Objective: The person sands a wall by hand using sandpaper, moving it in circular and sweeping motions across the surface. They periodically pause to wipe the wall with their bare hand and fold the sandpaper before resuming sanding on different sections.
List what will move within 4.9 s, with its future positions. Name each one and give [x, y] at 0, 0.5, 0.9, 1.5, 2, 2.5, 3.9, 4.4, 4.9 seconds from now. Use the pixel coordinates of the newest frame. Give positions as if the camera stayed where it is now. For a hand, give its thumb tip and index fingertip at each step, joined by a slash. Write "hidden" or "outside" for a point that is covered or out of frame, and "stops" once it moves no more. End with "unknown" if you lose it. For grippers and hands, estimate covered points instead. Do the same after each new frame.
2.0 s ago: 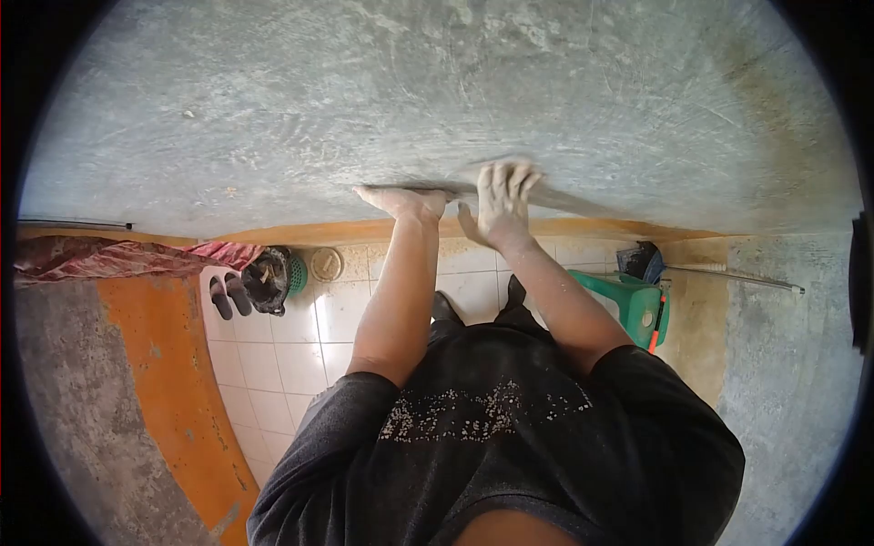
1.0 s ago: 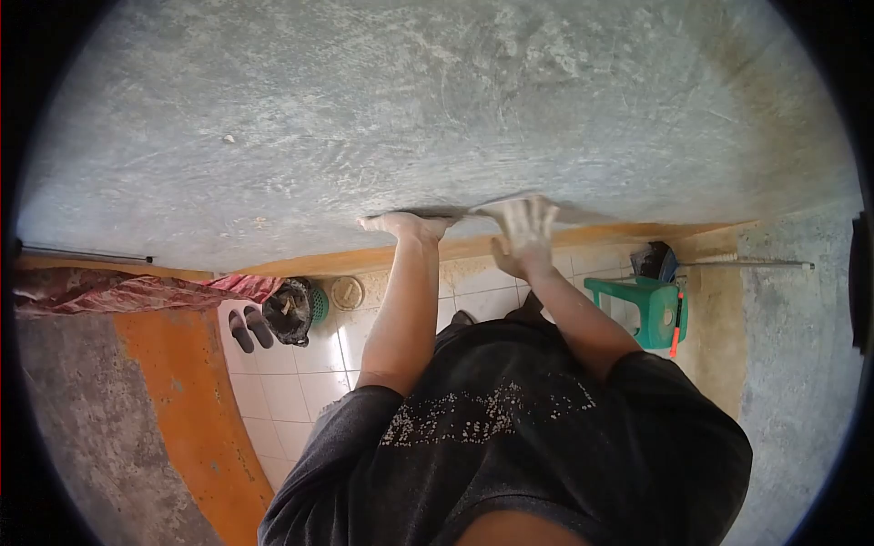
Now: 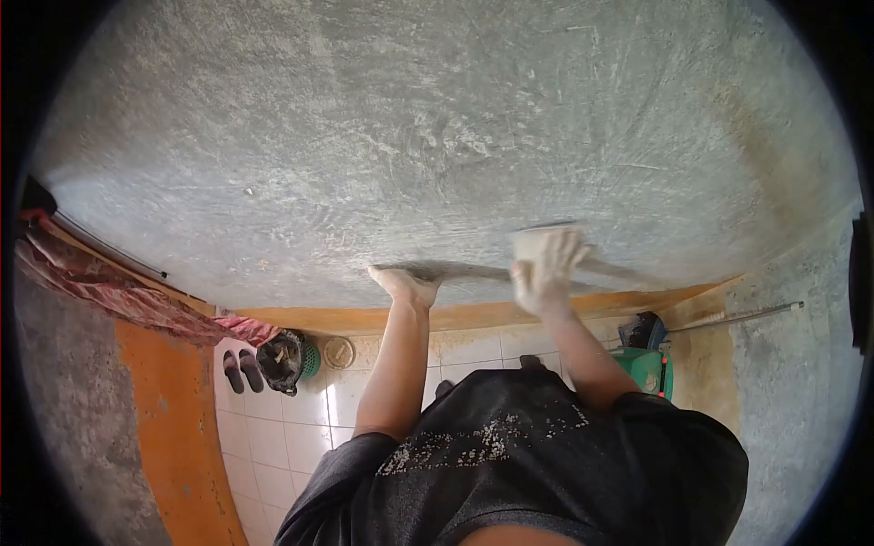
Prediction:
beige sandpaper sheet: [544, 244] [641, 213] [639, 218] [660, 185] [608, 163] [613, 130] outside outside [294, 20]
left hand: [369, 260]/[400, 253] [444, 204]/[490, 208] [454, 197]/[491, 217] [485, 206]/[477, 230] [499, 224]/[479, 174] [454, 181]/[402, 130] [565, 15]/outside outside outside
right hand: [514, 262]/[552, 227] [606, 228]/[650, 197] [617, 228]/[651, 200] [629, 206]/[669, 176] [587, 202]/[624, 153] [601, 166]/[636, 107] [633, 63]/outside outside unknown

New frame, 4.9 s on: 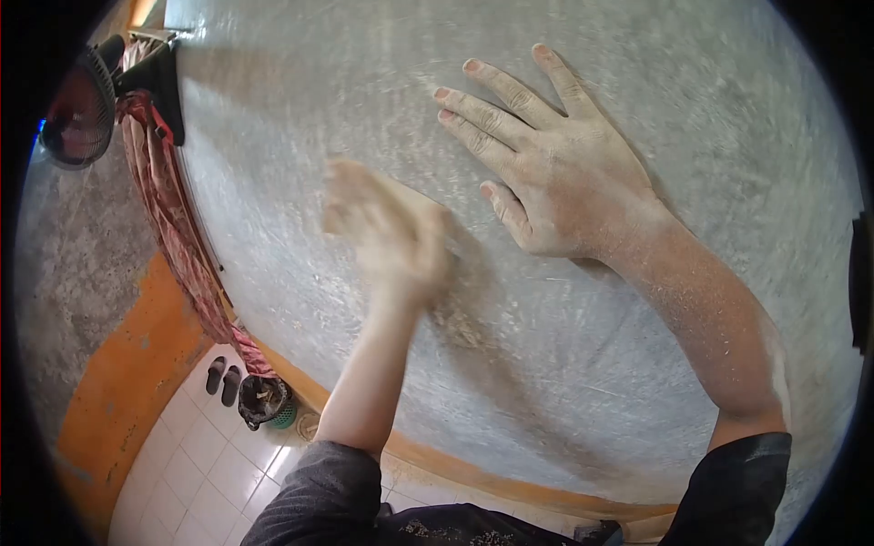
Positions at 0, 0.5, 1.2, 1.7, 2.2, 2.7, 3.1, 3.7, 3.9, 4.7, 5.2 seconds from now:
beige sandpaper sheet: [382, 212] [368, 264] [312, 245] [315, 249] [291, 225] [328, 233] [351, 259] [306, 227] [286, 215] [312, 228] [368, 268]
left hand: [440, 215]/[361, 171] [402, 269]/[335, 225] [350, 248]/[296, 219] [336, 254]/[300, 211] [315, 224]/[279, 201] [358, 240]/[314, 197] [370, 269]/[341, 216] [344, 235]/[315, 194] [325, 219]/[290, 185] [363, 238]/[324, 198] [398, 282]/[358, 226]
right hand: [494, 177]/[453, 116] [369, 180]/[340, 146] unknown

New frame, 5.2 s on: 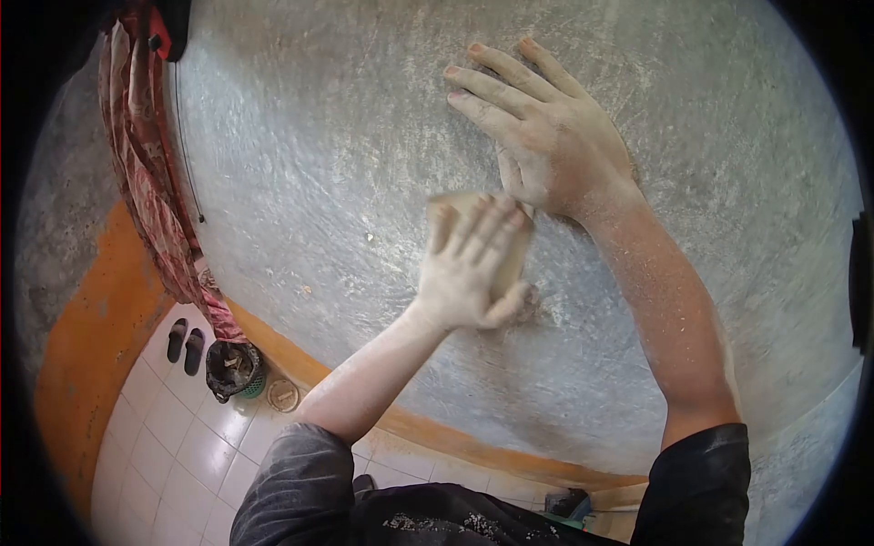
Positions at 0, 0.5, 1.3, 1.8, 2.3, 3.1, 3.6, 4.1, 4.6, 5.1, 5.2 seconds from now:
beige sandpaper sheet: [482, 238] [390, 168] [525, 239] [553, 232] [667, 289] [787, 368] [770, 356] [768, 350] [761, 346] [769, 386] [750, 377]
left hand: [512, 257]/[482, 185] [474, 208]/[413, 139] [544, 277]/[543, 201] [596, 277]/[592, 196] [674, 329]/[704, 267] [779, 396]/[794, 321] [748, 374]/[773, 333] [732, 369]/[761, 325] [703, 359]/[735, 317] [698, 397]/[727, 370] [701, 406]/[723, 372]
right hand: [487, 127]/[458, 91] [499, 123]/[460, 93] [553, 115]/[505, 83] [668, 207]/[662, 204] [758, 287]/[758, 303] [785, 387]/[797, 370] [754, 354]/[773, 331] [754, 344]/[776, 326] [750, 350]/[774, 326] [764, 375]/[780, 362] [738, 380]/[759, 361]

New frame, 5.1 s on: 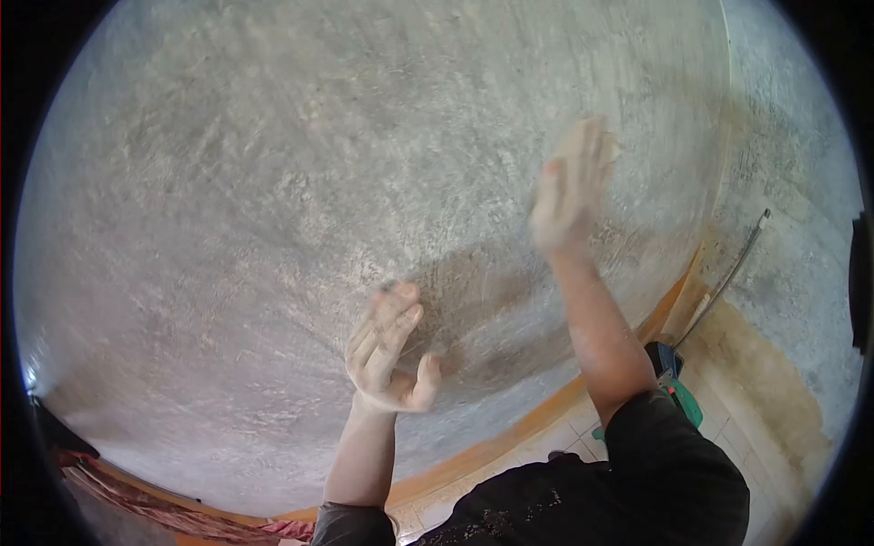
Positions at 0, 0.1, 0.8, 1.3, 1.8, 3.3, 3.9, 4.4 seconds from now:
beige sandpaper sheet: [576, 167] [517, 209] [574, 219] [631, 247] [633, 237] [637, 238] [640, 240] [566, 271]
left hand: [430, 353]/[412, 298] [439, 362]/[423, 298] [497, 320]/[525, 263] [524, 295]/[565, 248] [558, 273]/[592, 243] [589, 270]/[607, 251] [532, 306]/[565, 270] [421, 375]/[474, 320]
right hand: [538, 175]/[552, 121] [502, 239]/[503, 178] [565, 230]/[565, 194] [611, 254]/[629, 228] [619, 243]/[635, 220] [629, 246]/[646, 221] [611, 240]/[632, 219] [541, 294]/[555, 246]

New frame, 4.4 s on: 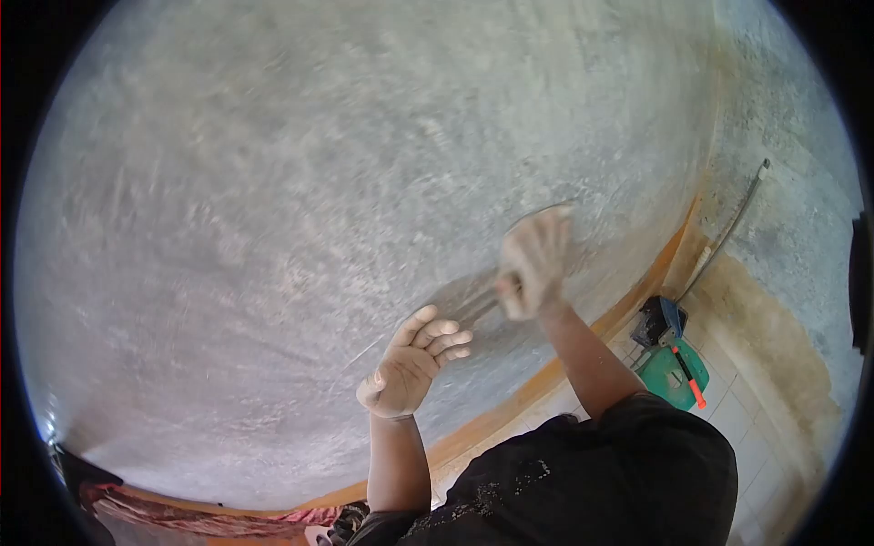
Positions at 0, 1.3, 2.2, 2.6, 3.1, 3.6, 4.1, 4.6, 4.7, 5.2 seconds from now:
beige sandpaper sheet: [535, 243] [307, 395] [287, 406] [278, 421] [284, 431] [257, 453] [293, 449] [340, 432] [304, 433] [410, 411]
left hand: [375, 377]/[433, 308] [261, 460]/[279, 424] [251, 470]/[271, 441] [246, 476]/[268, 448] [235, 483]/[263, 463] [230, 484]/[258, 472] [234, 485]/[260, 475] [247, 483]/[275, 473] [252, 480]/[281, 469] [286, 466]/[323, 451]
right hand: [509, 271]/[521, 215] [307, 403]/[296, 357] [279, 429]/[262, 393] [284, 443]/[262, 411] [274, 453]/[269, 421] [254, 457]/[253, 437] [285, 454]/[300, 436] [317, 433]/[354, 403] [297, 442]/[320, 420] [383, 411]/[415, 388]

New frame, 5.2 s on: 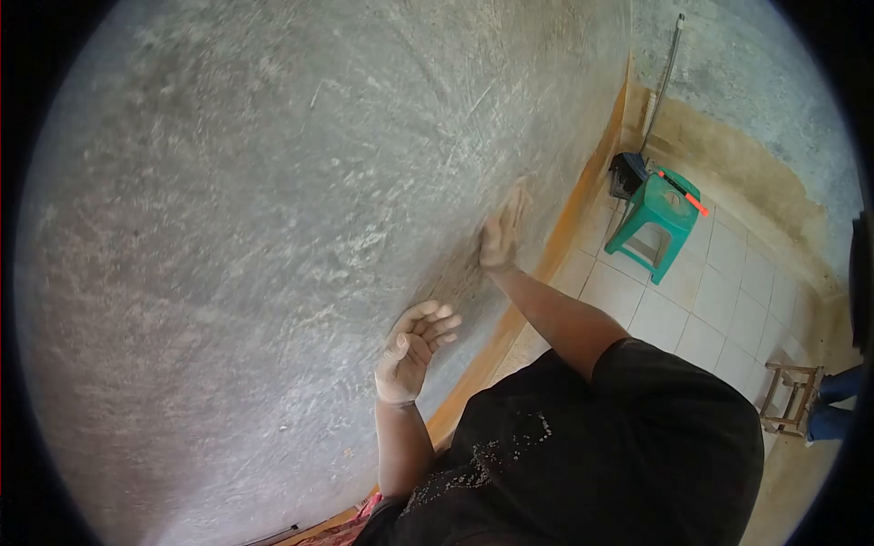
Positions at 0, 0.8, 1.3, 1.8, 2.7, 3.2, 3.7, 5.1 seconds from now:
beige sandpaper sheet: [509, 212] [521, 200] [497, 177] [540, 116] [537, 57] [526, 69] [548, 40] [583, 29]
left hand: [400, 339]/[434, 302] [410, 322]/[446, 286] [446, 279]/[479, 248] [479, 223]/[494, 207] [514, 169]/[517, 170] [498, 183]/[506, 176] [481, 205]/[494, 185] [581, 69]/[574, 83]
right hand: [481, 222]/[501, 189] [492, 204]/[512, 178] [488, 197]/[510, 163] [509, 131]/[522, 102] [522, 87]/[532, 49] [520, 92]/[522, 60] [502, 126]/[504, 69] [581, 44]/[580, 26]

